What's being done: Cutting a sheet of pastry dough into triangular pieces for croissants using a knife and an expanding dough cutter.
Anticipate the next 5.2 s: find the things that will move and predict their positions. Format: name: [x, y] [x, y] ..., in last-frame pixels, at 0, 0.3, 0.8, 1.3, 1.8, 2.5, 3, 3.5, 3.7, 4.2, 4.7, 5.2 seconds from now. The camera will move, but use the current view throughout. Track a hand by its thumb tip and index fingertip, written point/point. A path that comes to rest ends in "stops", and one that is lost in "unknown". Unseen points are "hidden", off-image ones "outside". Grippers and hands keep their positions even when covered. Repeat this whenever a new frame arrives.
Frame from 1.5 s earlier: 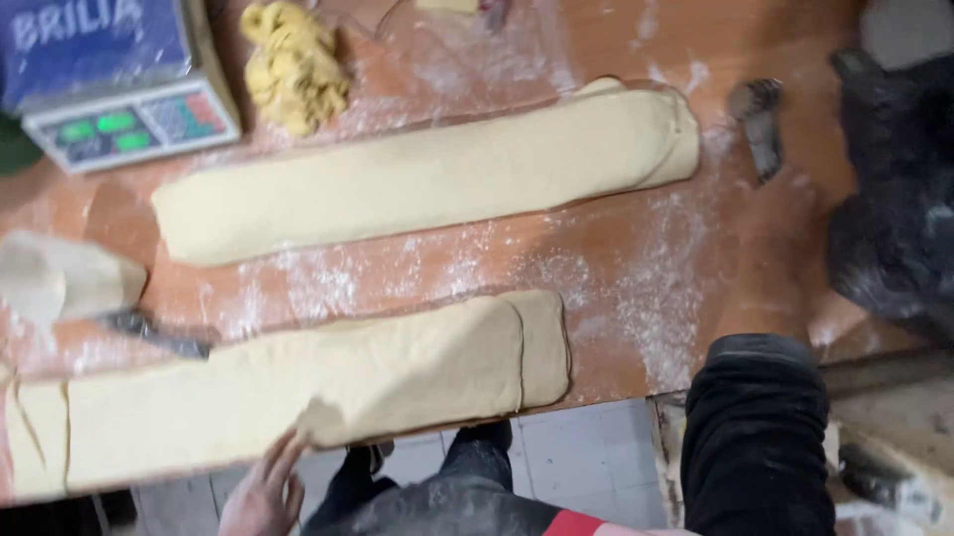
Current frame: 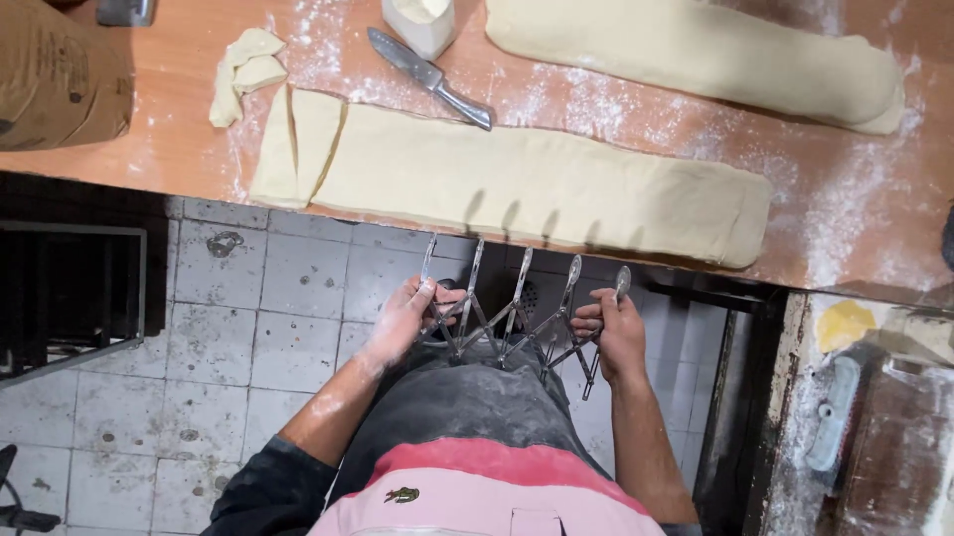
expanding five-wheel metal dough cutter: [516, 308] [468, 298] [403, 275] [413, 269] [421, 263] [428, 262] [424, 263] [425, 263] [423, 265] [422, 264] [422, 266] [412, 272]
left hand: [429, 280]/[444, 292] [367, 281]/[384, 293] [278, 254]/[295, 266] [283, 251]/[300, 261] [277, 251]/[293, 260] [276, 247]/[292, 257] [264, 252]/[281, 261] [262, 252]/[277, 263] [263, 253]/[277, 263] [265, 251]/[280, 263] [272, 251]/[287, 261] [273, 247]/[288, 258]
right hand: [609, 293]/[596, 295] [532, 303]/[532, 301] [446, 278]/[450, 277] [447, 274]/[449, 272] [449, 268]/[453, 265] [453, 265]/[458, 264] [450, 262]/[456, 260] [459, 265]/[463, 263] [451, 267]/[455, 266] [452, 266]/[456, 266] [458, 269]/[462, 268] [462, 272]/[465, 272]

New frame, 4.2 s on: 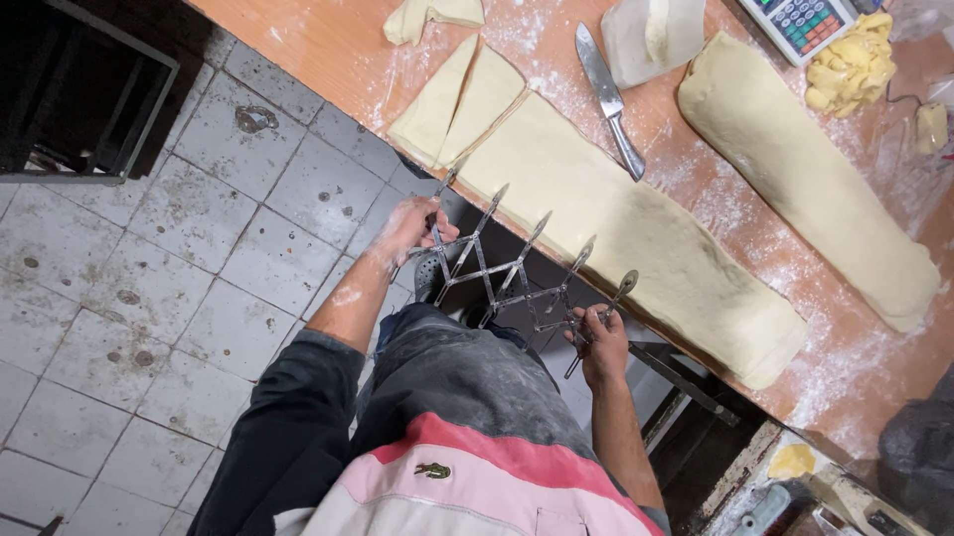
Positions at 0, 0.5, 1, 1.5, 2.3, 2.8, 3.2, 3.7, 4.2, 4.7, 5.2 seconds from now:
expanding five-wheel metal dough cutter: [519, 264] [518, 266] [521, 270] [523, 273] [630, 376] [683, 370] [690, 364] [694, 362] [689, 359] stops
left hand: [433, 199]/[440, 218] [436, 201]/[443, 217] [443, 199]/[449, 217] [445, 202]/[452, 220] [572, 306]/[574, 325] [634, 313]/[635, 330] [638, 310]/[639, 325] [642, 307]/[645, 321] stops
right hand: [592, 309]/[593, 310] [587, 311]/[588, 310] [584, 311]/[582, 310] [589, 310]/[587, 311] [687, 425]/[683, 420] [739, 404]/[732, 401] [743, 397]/[737, 395] [746, 397]/[739, 394] [737, 394]/[731, 392] [727, 394]/[720, 390] [726, 395]/[719, 392]

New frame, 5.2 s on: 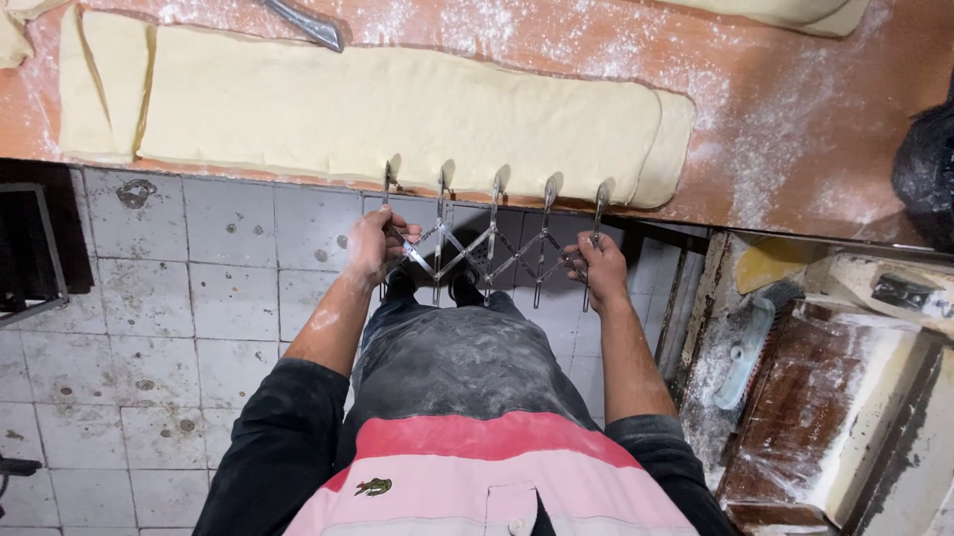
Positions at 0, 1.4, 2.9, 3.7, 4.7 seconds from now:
expanding five-wheel metal dough cutter: [493, 234] [537, 283] [655, 266] stops
left hand: [383, 209]/[400, 221] [429, 255]/[445, 268] [562, 241]/[575, 257] stops
right hand: [583, 238]/[580, 238] [630, 291]/[626, 287] [739, 274]/[735, 273] stops

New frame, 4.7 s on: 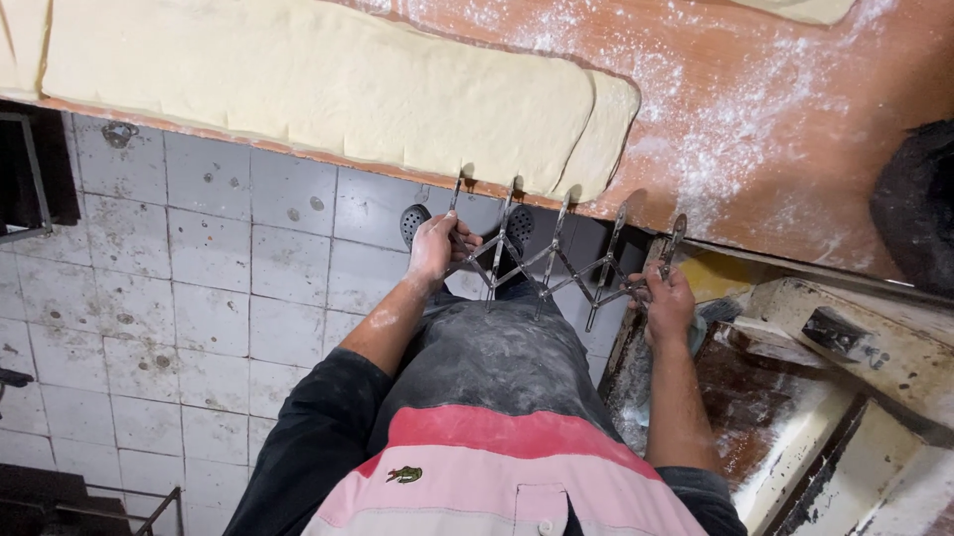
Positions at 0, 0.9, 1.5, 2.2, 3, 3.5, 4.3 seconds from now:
expanding five-wheel metal dough cutter: [555, 247] [556, 246] [557, 244] [471, 232] outside outside outside
left hand: [449, 212]/[463, 230] [451, 210]/[465, 228] [454, 207]/[467, 223] [273, 198]/[263, 152] outside outside outside
right hand: [654, 268]/[652, 266] [649, 265]/[646, 264] [652, 257]/[647, 257] [658, 238]/[654, 193] outside outside outside

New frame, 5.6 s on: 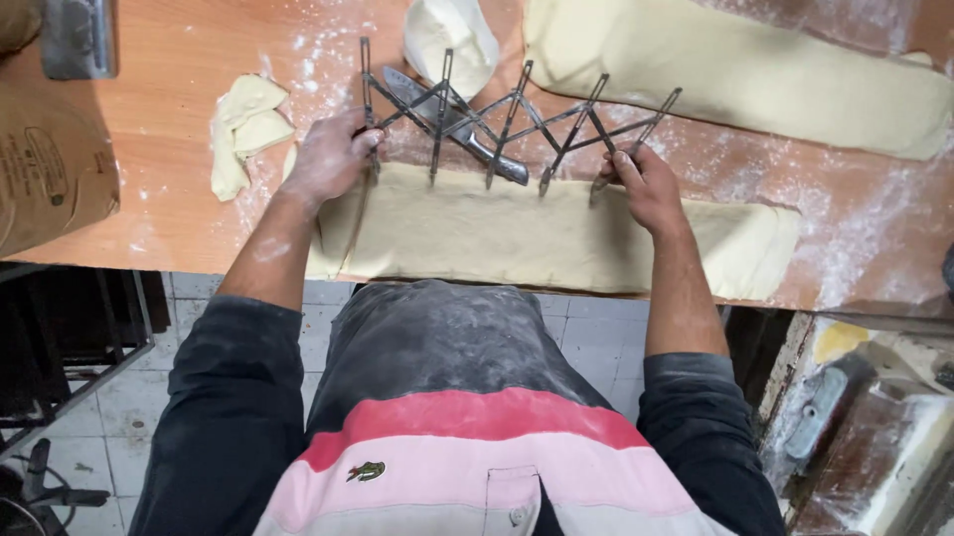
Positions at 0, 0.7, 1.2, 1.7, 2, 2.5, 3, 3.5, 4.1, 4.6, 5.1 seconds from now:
expanding five-wheel metal dough cutter: [510, 119] [506, 120] [508, 124] [597, 91] [642, 100] [653, 91] [662, 88] [656, 95] [657, 96] [650, 103] [644, 104]
left hand: [380, 132]/[378, 139] [374, 134]/[373, 137] [377, 136]/[375, 139] [433, 90]/[425, 91] [494, 97]/[484, 98] [515, 87]/[507, 89] [528, 91]/[523, 94] [524, 89]/[517, 94] [523, 89]/[515, 97] [521, 94]/[513, 99] [517, 94]/[514, 98]
right hand: [619, 155]/[610, 158] [612, 157]/[604, 162] [610, 164]/[601, 165] [697, 146]/[685, 146] [728, 164]/[716, 166] [746, 142]/[733, 148] [756, 144]/[743, 149] [750, 150]/[736, 158] [750, 149]/[738, 155] [745, 154]/[736, 163] [740, 147]/[729, 153]

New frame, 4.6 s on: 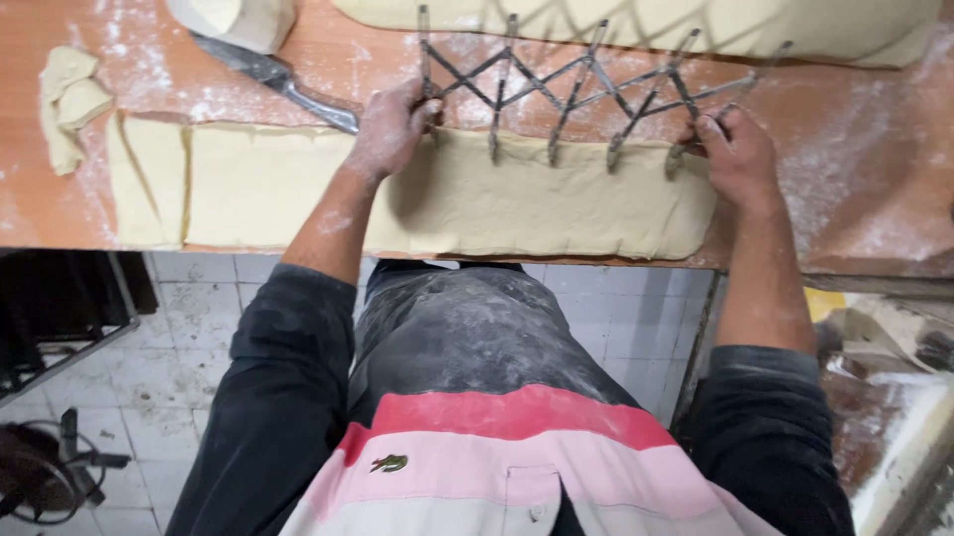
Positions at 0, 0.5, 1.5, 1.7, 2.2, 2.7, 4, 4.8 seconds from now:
expanding five-wheel metal dough cutter: [578, 83] [571, 86] [571, 82] [570, 81] [621, 80] [668, 118] [860, 47] [849, 62]
left hand: [434, 102]/[431, 107] [430, 103]/[432, 106] [431, 103]/[435, 105] [431, 105]/[432, 108] [440, 102]/[441, 99] [485, 126]/[485, 121] [708, 64]/[704, 65] [708, 66]/[700, 67]
right hand: [701, 119]/[696, 129] [693, 112]/[685, 119] [690, 111]/[679, 117] [688, 113]/[677, 116] [757, 127]/[746, 129] [796, 173]/[783, 173] outside/[947, 111] outside/[936, 116]

